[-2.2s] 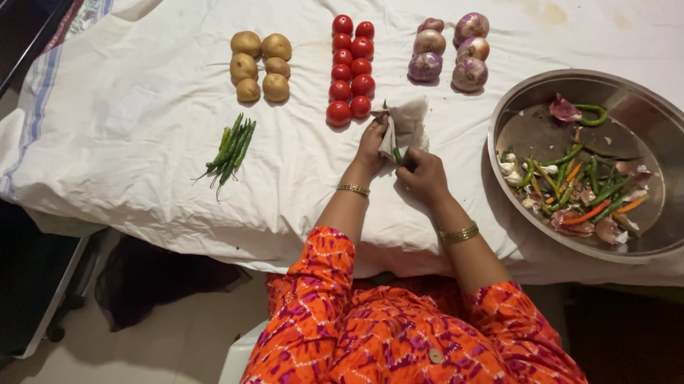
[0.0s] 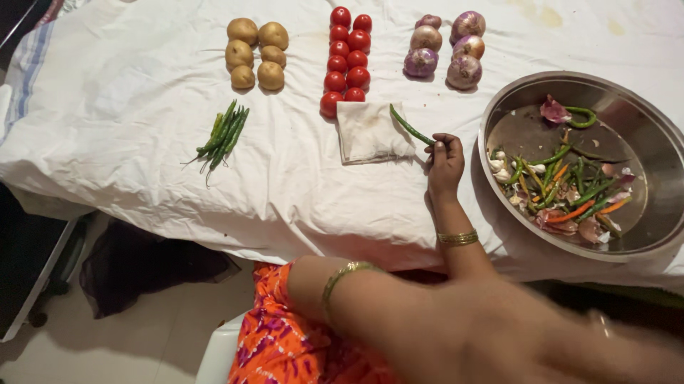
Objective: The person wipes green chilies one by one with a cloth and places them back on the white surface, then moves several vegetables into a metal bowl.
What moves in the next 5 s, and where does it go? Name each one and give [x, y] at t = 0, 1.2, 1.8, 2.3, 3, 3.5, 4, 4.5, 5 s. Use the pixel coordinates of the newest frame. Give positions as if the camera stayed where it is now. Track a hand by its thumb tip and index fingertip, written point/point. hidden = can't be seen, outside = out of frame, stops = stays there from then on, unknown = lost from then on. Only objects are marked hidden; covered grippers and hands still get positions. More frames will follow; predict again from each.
small white cloth: [372, 132] [399, 123] [396, 126] [400, 134] [395, 132] [394, 130] [382, 127] [381, 120] [393, 120]
long green chili: [410, 128] [405, 111] [389, 108] [379, 103] [386, 108] [392, 153] [432, 161] [396, 99] [384, 105]
left hand: outside [378, 106]/[392, 102] [388, 123]/[402, 118] [397, 134]/[406, 127] [386, 122]/[392, 126] [380, 118]/[393, 122] [363, 113]/[378, 114] [352, 113]/[382, 112] [367, 122]/[389, 126]
right hand: [439, 141]/[436, 139] [439, 120]/[435, 116] [418, 126]/[417, 123] [403, 138]/[401, 132] [395, 154]/[398, 152] [394, 182]/[396, 180] [439, 202]/[441, 203] [395, 139]/[392, 140] [384, 146]/[382, 147]

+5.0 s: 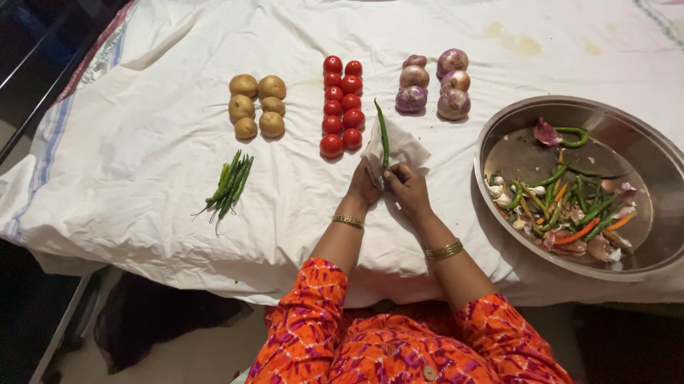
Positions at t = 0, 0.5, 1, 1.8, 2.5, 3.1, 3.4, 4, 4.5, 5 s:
small white cloth: [393, 149] [399, 151] [380, 167] [376, 170] [406, 173] [407, 168] stops
long green chili: [384, 137] [389, 127] [374, 140] [403, 230] [429, 152] [332, 146] [173, 156] [212, 169] [215, 171] [221, 173]
left hand: [368, 153]/[389, 155] [391, 150]/[398, 144] [381, 154]/[386, 147] [366, 148]/[377, 148] [399, 172]/[412, 160] [316, 173]/[311, 167] [172, 184]/[164, 178] [195, 189]/[191, 185] [189, 187]/[199, 187] [199, 189]/[202, 189]
right hand: [387, 174]/[385, 176] [384, 185]/[383, 188] [376, 202]/[383, 202] [426, 255]/[436, 256] [403, 182]/[396, 174] [397, 182]/[399, 187] [401, 183]/[402, 188] stops

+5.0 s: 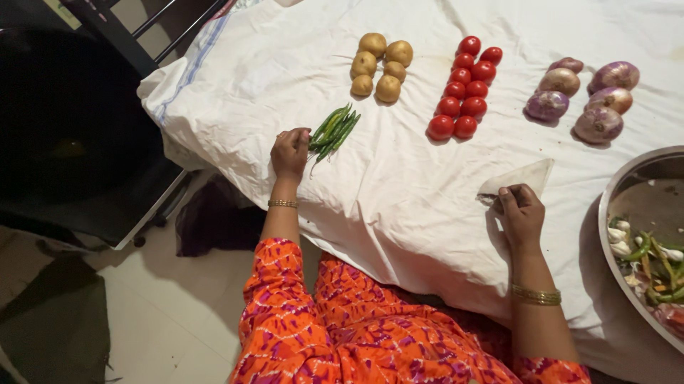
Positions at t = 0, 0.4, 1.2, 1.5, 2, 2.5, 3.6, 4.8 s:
small white cloth: [519, 179] [530, 186] [542, 182] [543, 178] [521, 174] [517, 179] [510, 186] [531, 214]
left hand: [307, 131]/[308, 132] [355, 136]/[358, 126] [518, 202]/[527, 184] [523, 191]/[534, 165] [498, 155]/[506, 150] [493, 156]/[500, 153] [487, 163]/[493, 160] [529, 194]/[511, 183]
right hand: [503, 191]/[501, 196] [510, 195]/[509, 201] [585, 215]/[580, 209] outside outside outside outside outside

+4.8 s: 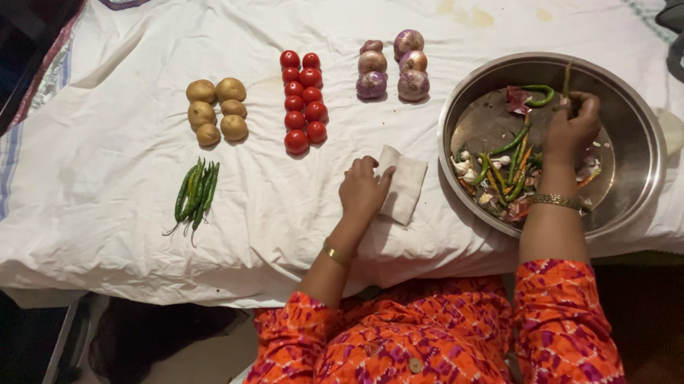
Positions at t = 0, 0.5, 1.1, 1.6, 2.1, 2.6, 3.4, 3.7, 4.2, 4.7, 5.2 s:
small white cloth: [401, 185] [382, 160] [352, 143] [360, 153] [358, 153] [355, 150] [353, 153] [348, 154] [342, 154] stops
thin dark olive chili: [566, 83] [568, 57] [350, 131] [349, 141] [346, 138] [345, 136] [342, 138] [345, 147] [354, 162] [352, 162] [347, 156]
left hand: [390, 169]/[374, 165] [369, 151]/[369, 153] [333, 143]/[346, 136] [334, 143]/[348, 140] [356, 153]/[359, 142] [346, 145]/[352, 140] [349, 148]/[356, 144] [343, 145]/[353, 141] [335, 143]/[345, 140] [329, 145]/[336, 138] [327, 146]/[333, 138]
right hand: [567, 104]/[571, 99] [566, 82]/[571, 75] [357, 149]/[358, 138] [364, 149]/[364, 144] [366, 155]/[361, 151] [366, 156]/[365, 152] [364, 168]/[367, 163] [366, 174]/[363, 168] [372, 178]/[371, 177] [373, 176]/[372, 176] [366, 169]/[369, 167]

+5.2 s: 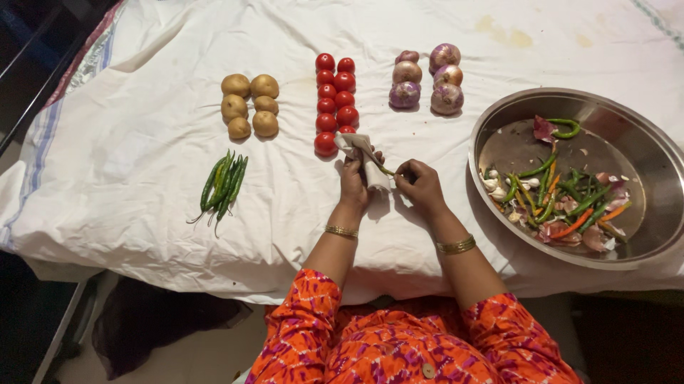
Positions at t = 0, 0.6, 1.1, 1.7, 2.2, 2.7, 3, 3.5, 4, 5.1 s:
small white cloth: [366, 159] [366, 158] [362, 160] [381, 162] [393, 165] [387, 165] [385, 165] [378, 170] [377, 171] [394, 168]
thin dark olive chili: [377, 163] [385, 160] [403, 152] [393, 139] [387, 145] [387, 142] [389, 144] [388, 152] [386, 155] [394, 150]
left hand: [356, 152]/[362, 144] [354, 150]/[360, 141] [351, 148]/[359, 144] [359, 148]/[377, 143] [379, 155]/[389, 150] [364, 149]/[381, 146] [361, 149]/[378, 143] [360, 152]/[368, 146] [361, 150]/[364, 144] [376, 159]/[390, 153]
right hand: [395, 178]/[398, 176] [403, 168]/[406, 167] [425, 155]/[429, 155] [415, 163]/[417, 159] [404, 171]/[403, 165] [407, 167]/[407, 162] [411, 167]/[410, 160] [417, 169]/[414, 163] [406, 166]/[409, 163] [404, 167]/[402, 176]

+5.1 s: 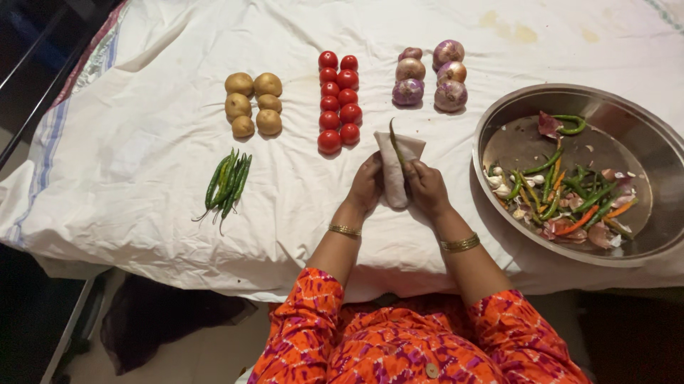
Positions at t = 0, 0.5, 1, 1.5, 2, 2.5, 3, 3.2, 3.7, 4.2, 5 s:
small white cloth: [397, 165] [397, 168] [376, 159] [368, 151] [387, 169] [395, 176] [391, 170] [395, 174] [386, 169] [360, 162] [396, 173]
thin dark olive chili: [397, 147] [387, 139] [389, 162] [414, 131] [389, 147] [391, 148] [380, 138] [384, 134] [370, 137] [427, 141] [374, 135]
left hand: [379, 157]/[393, 150] [393, 164]/[399, 156] [371, 151]/[380, 143] [352, 144]/[374, 136] [367, 150]/[387, 148] [394, 171]/[400, 165] [386, 162]/[390, 150] [394, 171]/[400, 163] [384, 160]/[396, 155] [353, 150]/[364, 144] [392, 169]/[388, 158]
right hand: [407, 164]/[404, 174] [403, 170]/[400, 169] [397, 171]/[400, 178] [420, 156]/[416, 170] [404, 165]/[405, 182] [404, 167]/[403, 171] [405, 167]/[405, 168] [405, 167]/[404, 165] [406, 170]/[402, 166] [440, 158]/[436, 156] [400, 169]/[394, 165]

